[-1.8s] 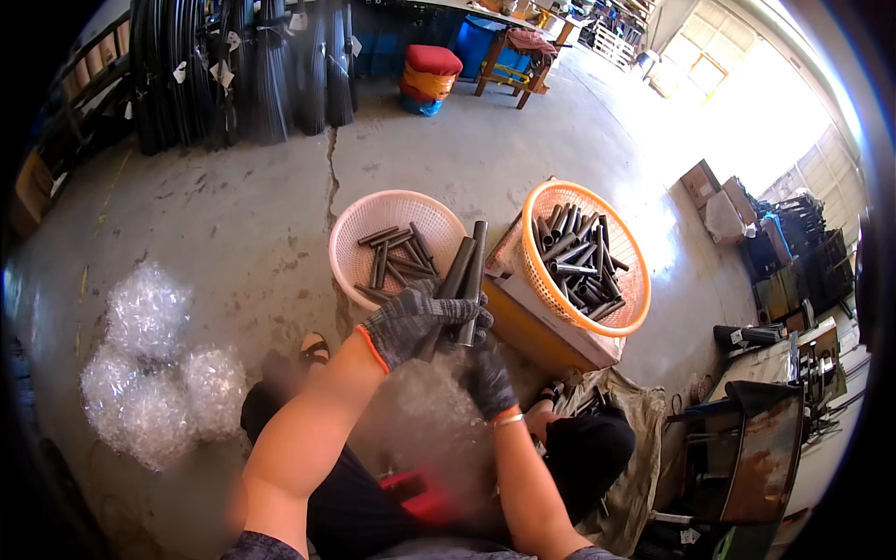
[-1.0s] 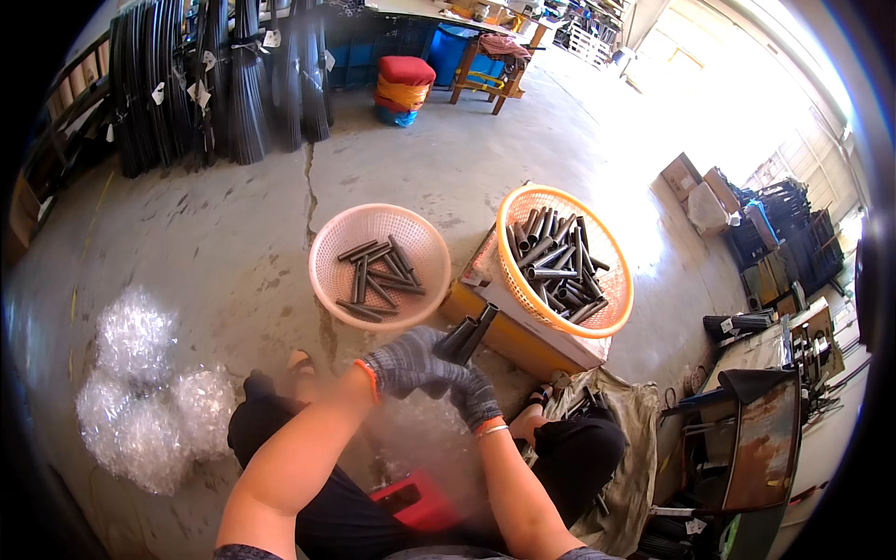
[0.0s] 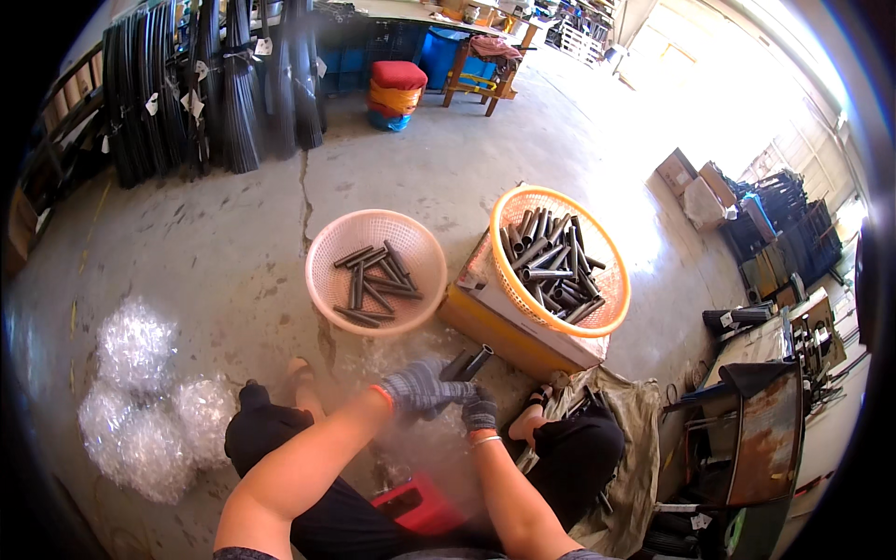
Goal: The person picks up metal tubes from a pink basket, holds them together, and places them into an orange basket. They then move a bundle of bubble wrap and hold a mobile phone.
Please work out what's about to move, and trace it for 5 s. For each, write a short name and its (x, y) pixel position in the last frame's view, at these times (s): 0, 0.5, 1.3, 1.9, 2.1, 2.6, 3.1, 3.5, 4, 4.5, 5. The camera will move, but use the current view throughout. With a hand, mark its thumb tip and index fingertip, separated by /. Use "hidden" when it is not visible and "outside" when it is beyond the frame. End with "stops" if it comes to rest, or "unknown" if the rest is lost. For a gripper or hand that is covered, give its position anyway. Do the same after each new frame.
pair of dark metal tubes: (455, 378) (441, 386) (424, 369) (456, 392) (454, 395) (437, 365) (443, 375) (430, 361) (426, 345) (425, 353) (425, 336)
left hand: (470, 392)/(457, 395) (464, 378)/(467, 378) (443, 337)/(452, 342) (467, 373)/(476, 377) (466, 387)/(469, 386) (452, 366)/(458, 352) (460, 372)/(465, 360) (445, 354)/(455, 349) (441, 335)/(449, 331) (442, 345)/(451, 346) (442, 331)/(449, 331)
right hand: (467, 385)/(463, 388) (456, 405)/(461, 408) (422, 381)/(422, 360) (481, 353)/(474, 351) (451, 385)/(453, 382) (429, 388)/(424, 366) (447, 348)/(439, 346) (464, 439)/(470, 431) (431, 380)/(425, 369) (453, 453)/(454, 447) (437, 382)/(429, 364)

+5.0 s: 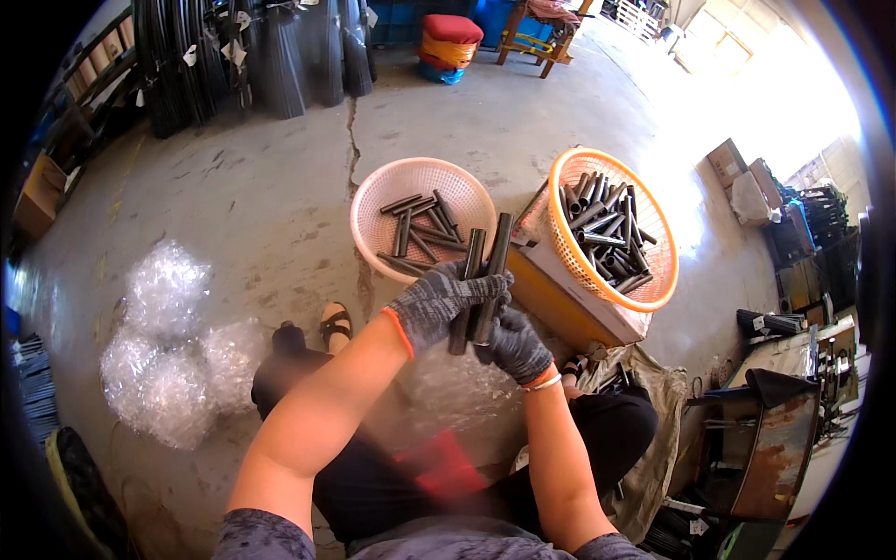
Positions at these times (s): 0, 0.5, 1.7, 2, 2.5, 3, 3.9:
pair of dark metal tubes: (480, 284) (482, 304) (468, 298) (457, 274) (452, 263) (443, 248) (378, 195)
left hand: (500, 281)/(505, 282) (504, 296)/(511, 296) (479, 257)/(494, 272) (462, 229)/(478, 239) (466, 241)/(476, 246) (456, 228)/(468, 223) (389, 165)/(395, 170)
right hand: (485, 336)/(477, 316) (493, 316)/(486, 312) (502, 339)/(488, 277) (492, 323)/(458, 304) (482, 321)/(473, 328) (505, 314)/(498, 318) (506, 392)/(508, 395)

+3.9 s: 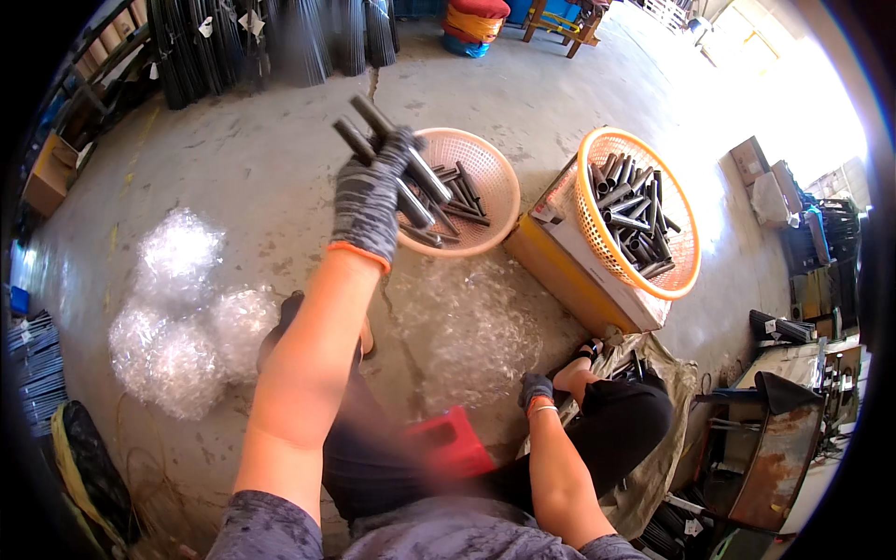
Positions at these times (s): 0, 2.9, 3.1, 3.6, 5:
pair of dark metal tubes: (393, 162) (392, 168) (414, 173) (421, 176) (477, 245)
left hand: (405, 131)/(411, 137) (415, 145)/(420, 147) (430, 160)/(432, 161) (436, 159)/(441, 154) (502, 238)/(501, 239)
right hand: (516, 371)/(518, 374) (494, 414)/(492, 399) (482, 324)/(493, 305) (468, 366)/(467, 361) (617, 261)/(583, 215)

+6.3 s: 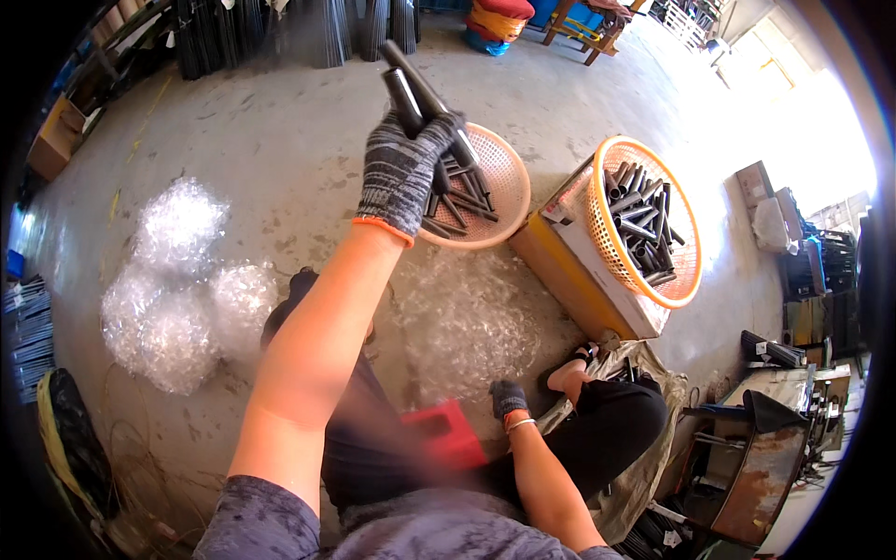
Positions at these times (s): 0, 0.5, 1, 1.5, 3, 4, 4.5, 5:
pair of dark metal tubes: (428, 123) (482, 168) (456, 168) (504, 224) hidden hidden hidden hidden
left hand: (466, 132)/(462, 128) (505, 182)/(496, 167) (492, 178)/(485, 160) (520, 228)/(520, 208) (500, 176)/(501, 169) (527, 217)/(520, 195) (540, 231)/(539, 208) (552, 233)/(552, 211)
right hand: (483, 380)/(484, 377) (498, 246)/(498, 222) (475, 423)/(471, 413) (514, 264)/(505, 246) (562, 269)/(558, 268) (606, 193)/(621, 171) (608, 218)/(619, 204) (640, 212)/(646, 205)

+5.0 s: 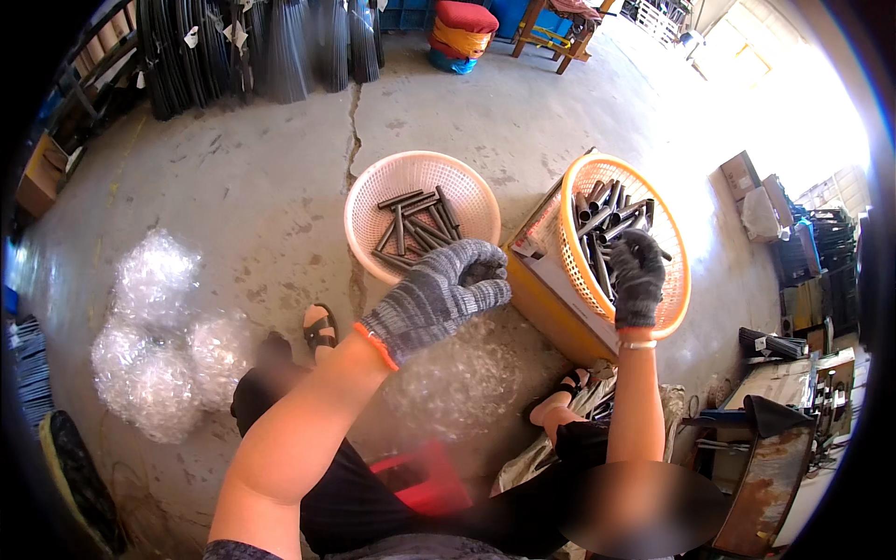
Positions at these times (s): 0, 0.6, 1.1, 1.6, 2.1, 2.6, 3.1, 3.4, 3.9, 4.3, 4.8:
pair of dark metal tubes: (633, 245) (488, 293) (491, 321) (491, 348) (496, 339) (497, 346) (481, 355) (478, 352) (488, 378) (495, 363) (493, 373)
clear plastic film strip: hidden hidden hidden hidden hidden hidden (558, 329) (559, 329) (560, 330) (561, 327) (523, 316)
left hand: (500, 292)/(501, 263) (512, 299)/(513, 277) (513, 313)/(516, 294) (520, 341)/(521, 319) (521, 338)/(524, 320) (521, 348)/(526, 331) (497, 364)/(503, 349) (498, 367)/(501, 350) (499, 396)/(513, 377) (507, 390)/(526, 325) (514, 392)/(532, 315)
right hand: (613, 241)/(620, 233) (480, 395)/(472, 375) (524, 365)/(526, 335) (542, 314)/(542, 301) (552, 305)/(547, 299) (555, 303)/(552, 301) (601, 294)/(592, 278) (520, 336)/(529, 313) (636, 266)/(623, 267) (629, 277)/(615, 274) (535, 327)/(532, 312)

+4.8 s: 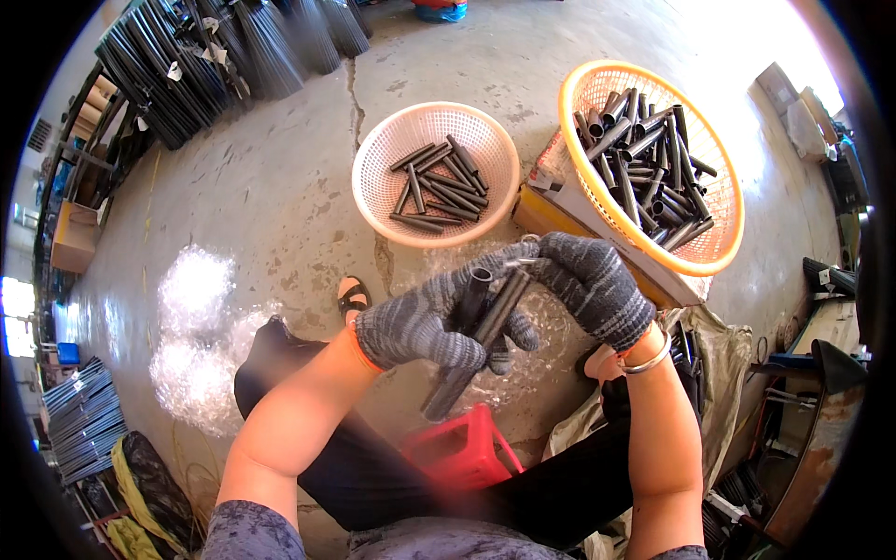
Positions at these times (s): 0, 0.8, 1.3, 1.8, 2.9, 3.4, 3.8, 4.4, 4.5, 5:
pair of dark metal tubes: (470, 339) (460, 356) (410, 327) (415, 308) (447, 310) (426, 293) (436, 291) (443, 266) (423, 262) (452, 286)
left hand: (487, 364)/(526, 259) (489, 334)/(522, 280) (429, 223)/(467, 233) (439, 221)/(463, 217) (473, 260)/(487, 256) (457, 251)/(472, 248) (466, 252)/(481, 247) (473, 238)/(491, 232) (452, 232)/(472, 223) (477, 265)/(489, 263)
right hand: (536, 274)/(533, 255) (519, 311)/(528, 309) (546, 317)/(551, 317) (483, 330)/(486, 310) (489, 294)/(493, 257) (504, 372)/(507, 370) (503, 278)/(500, 252) (531, 412)/(534, 402) (518, 392)/(519, 373) (480, 279)/(478, 266)

